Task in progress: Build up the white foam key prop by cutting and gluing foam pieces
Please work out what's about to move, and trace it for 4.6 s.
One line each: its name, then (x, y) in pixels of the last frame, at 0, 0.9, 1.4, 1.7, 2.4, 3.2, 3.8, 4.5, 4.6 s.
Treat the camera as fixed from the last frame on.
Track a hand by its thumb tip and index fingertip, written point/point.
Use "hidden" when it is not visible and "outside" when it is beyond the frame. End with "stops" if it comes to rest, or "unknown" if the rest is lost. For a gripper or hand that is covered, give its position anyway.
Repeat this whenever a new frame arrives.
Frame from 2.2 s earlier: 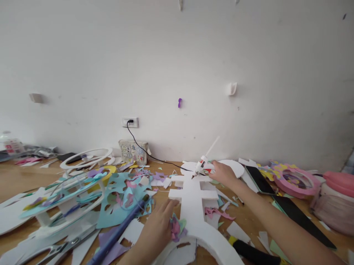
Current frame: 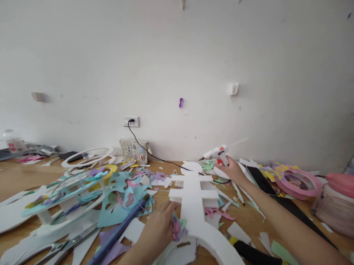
white hot glue gun: (218, 153) (209, 164) (212, 160) (213, 163) (217, 148) (214, 148) (207, 157) (205, 165) (204, 166)
left hand: (164, 223)/(180, 209) (165, 224)/(180, 211) (165, 224)/(180, 211) (175, 188)/(178, 192) (192, 169)/(190, 168) (183, 161)/(182, 158) (188, 171)/(186, 168) stops
right hand: (216, 164)/(218, 162) (213, 174)/(216, 170) (214, 170)/(219, 168) (217, 172)/(221, 170) (216, 156)/(220, 155) (212, 155)/(216, 153) (208, 163)/(210, 160) (208, 168)/(208, 164) (207, 168)/(207, 165)

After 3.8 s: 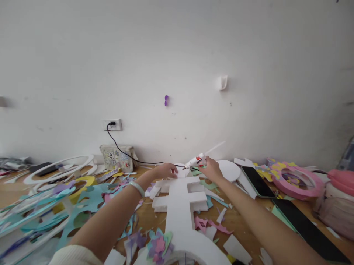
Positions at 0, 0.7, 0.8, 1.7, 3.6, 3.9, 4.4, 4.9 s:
white hot glue gun: (198, 160) (197, 169) (196, 170) (197, 170) (214, 170) (223, 173) stops
small white foam rectangle: hidden hidden hidden hidden hidden (169, 180) (144, 176) (157, 177)
narrow white foam strip: hidden hidden hidden hidden hidden (177, 176) (172, 188) (190, 203)
left hand: (177, 177)/(176, 174) (177, 177)/(176, 175) (177, 176)/(176, 175) (177, 175)/(175, 175) (173, 167)/(177, 156) (174, 180)/(171, 170) (148, 170)/(150, 167) (153, 185)/(163, 172)
right hand: (200, 167)/(201, 163) (200, 172)/(200, 168) (199, 172)/(199, 168) (200, 173)/(200, 169) (206, 168)/(207, 168) (163, 199)/(173, 185) (176, 193)/(179, 190) (198, 203)/(195, 202)

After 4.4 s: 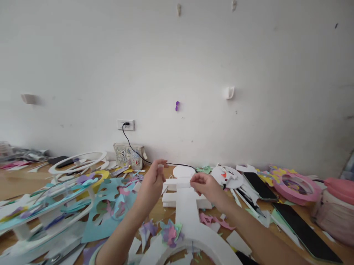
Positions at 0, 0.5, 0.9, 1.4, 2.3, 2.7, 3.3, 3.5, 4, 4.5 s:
small white foam rectangle: (161, 170) (169, 173) (178, 184) (188, 180) (188, 182) (188, 182) stops
narrow white foam strip: (184, 183) (199, 196) (234, 232) (233, 233) (235, 233) (240, 226) (240, 226) (240, 227) (241, 227) (246, 232)
left hand: (166, 166)/(166, 163) (166, 179)/(174, 169) (176, 190)/(179, 184) (188, 183)/(186, 180) (180, 186)/(184, 188) (181, 188)/(183, 193) (180, 188)/(185, 192) (179, 186)/(185, 191) (177, 186)/(184, 191) (175, 189)/(184, 191)
right hand: (188, 187)/(190, 185) (206, 196)/(204, 196) (240, 230)/(238, 231) (241, 232)/(236, 233) (242, 231)/(238, 232) (246, 224)/(244, 227) (247, 225)/(245, 227) (247, 224)/(244, 227) (248, 224)/(244, 225) (251, 232)/(245, 229)

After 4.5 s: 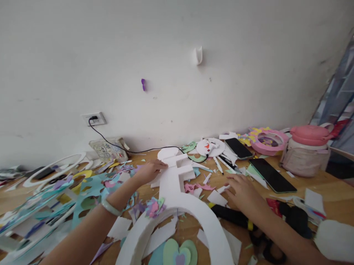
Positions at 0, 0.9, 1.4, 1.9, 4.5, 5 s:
white hot glue gun: (209, 146) (209, 146) (209, 146) (209, 146) (182, 155) (186, 153)
left hand: (159, 170)/(169, 169) (183, 229)/(184, 209) unknown
right hand: (228, 187)/(223, 187) (233, 229)/(216, 203) unknown

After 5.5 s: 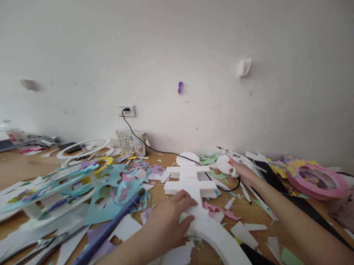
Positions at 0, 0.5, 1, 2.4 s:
white hot glue gun: (220, 169) (231, 169) stops
left hand: (189, 219)/(197, 209) (183, 186)/(184, 182) (183, 184)/(188, 183) (172, 191)/(185, 191)

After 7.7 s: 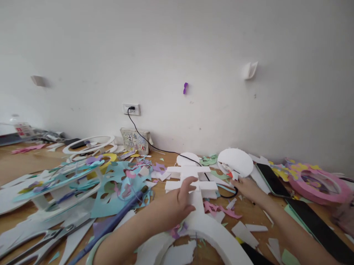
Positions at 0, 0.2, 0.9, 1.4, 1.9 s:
left hand: (192, 210)/(196, 183) (193, 216)/(198, 178) (187, 192)/(185, 195) (183, 197)/(182, 195) (168, 209)/(178, 207)

